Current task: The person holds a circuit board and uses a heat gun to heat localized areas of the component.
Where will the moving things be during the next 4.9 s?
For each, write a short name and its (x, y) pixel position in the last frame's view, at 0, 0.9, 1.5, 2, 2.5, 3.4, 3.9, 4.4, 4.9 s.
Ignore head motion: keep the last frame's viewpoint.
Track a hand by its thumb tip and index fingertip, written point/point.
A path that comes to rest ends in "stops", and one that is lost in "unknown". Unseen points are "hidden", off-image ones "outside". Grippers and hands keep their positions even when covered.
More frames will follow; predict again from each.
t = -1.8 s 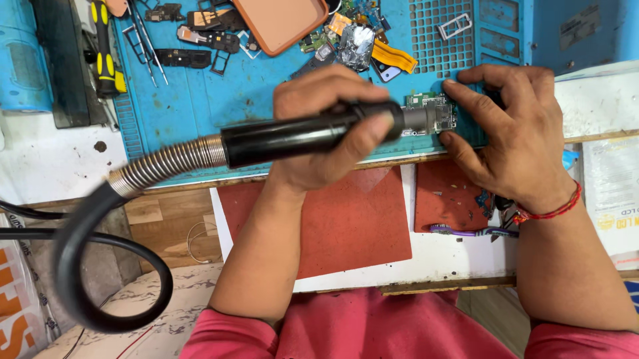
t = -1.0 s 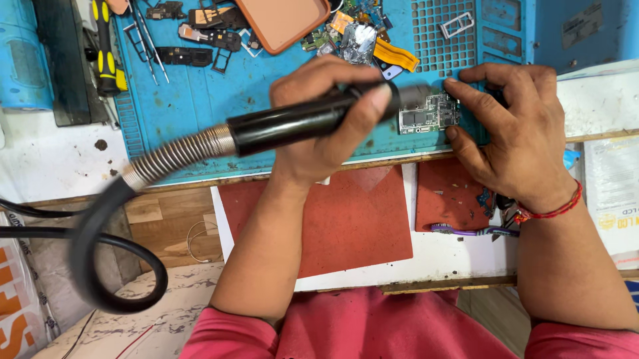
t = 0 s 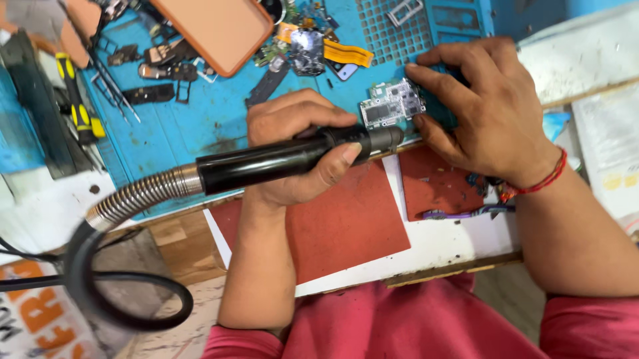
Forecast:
black hot air gun with hose: (268, 163) (256, 134) (260, 130) (284, 136) (284, 144) (274, 144) (279, 140) (256, 165) (259, 202)
left hand: (355, 145)/(345, 116) (319, 100)/(315, 86) (319, 85)/(319, 74) (360, 109)/(353, 86) (365, 120)/(355, 94) (348, 110)/(336, 84) (359, 116)/(346, 93) (326, 137)/(322, 118) (308, 164)/(303, 137)
right hand: (419, 117)/(410, 70) (431, 120)/(427, 74) (434, 114)/(430, 66) (433, 114)/(429, 67) (431, 115)/(425, 67) (432, 116)/(424, 69) (433, 117)/(425, 69) (420, 124)/(421, 85) (428, 123)/(429, 88)

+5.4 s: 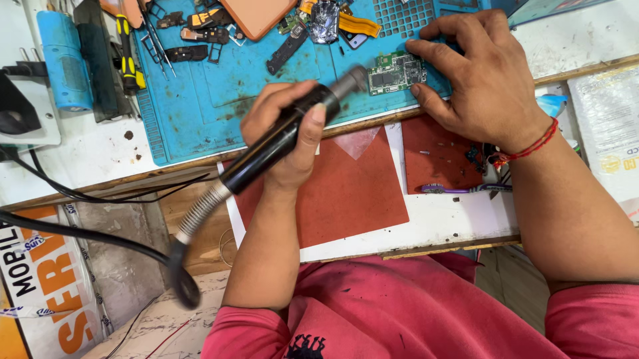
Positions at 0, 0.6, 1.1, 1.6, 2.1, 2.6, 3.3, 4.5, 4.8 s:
black hot air gun with hose: (274, 146) (269, 146) (278, 142) (287, 151) (268, 142) (295, 150) (291, 145) (274, 125) (284, 130)
left hand: (321, 109)/(308, 88) (314, 105)/(300, 87) (329, 113)/(314, 90) (342, 128)/(329, 101) (307, 110)/(293, 87) (342, 123)/(320, 101) (342, 122)/(326, 95) (323, 94)/(303, 75) (337, 102)/(309, 74)
right hand: (420, 88)/(415, 51) (416, 84)/(415, 46) (419, 82)/(415, 42) (417, 84)/(415, 45) (423, 90)/(420, 50) (424, 94)/(419, 51) (427, 85)/(421, 39) (418, 75)/(415, 37) (424, 76)/(418, 37)

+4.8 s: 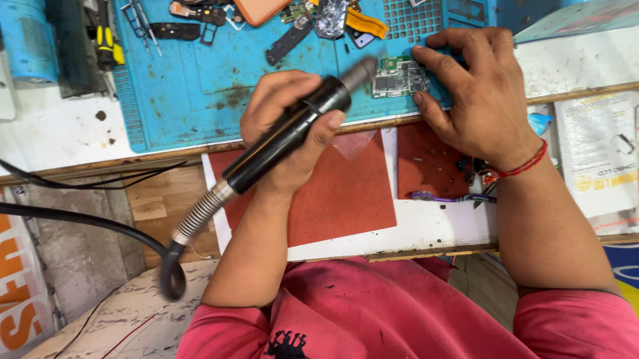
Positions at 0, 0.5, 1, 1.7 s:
black hot air gun with hose: (280, 142) (211, 138) outside outside
left hand: (339, 117)/(312, 84) (140, 184)/(184, 119) outside outside
right hand: (424, 96)/(423, 56) (423, 80)/(424, 49) (423, 77)/(425, 40) (428, 73)/(431, 40)

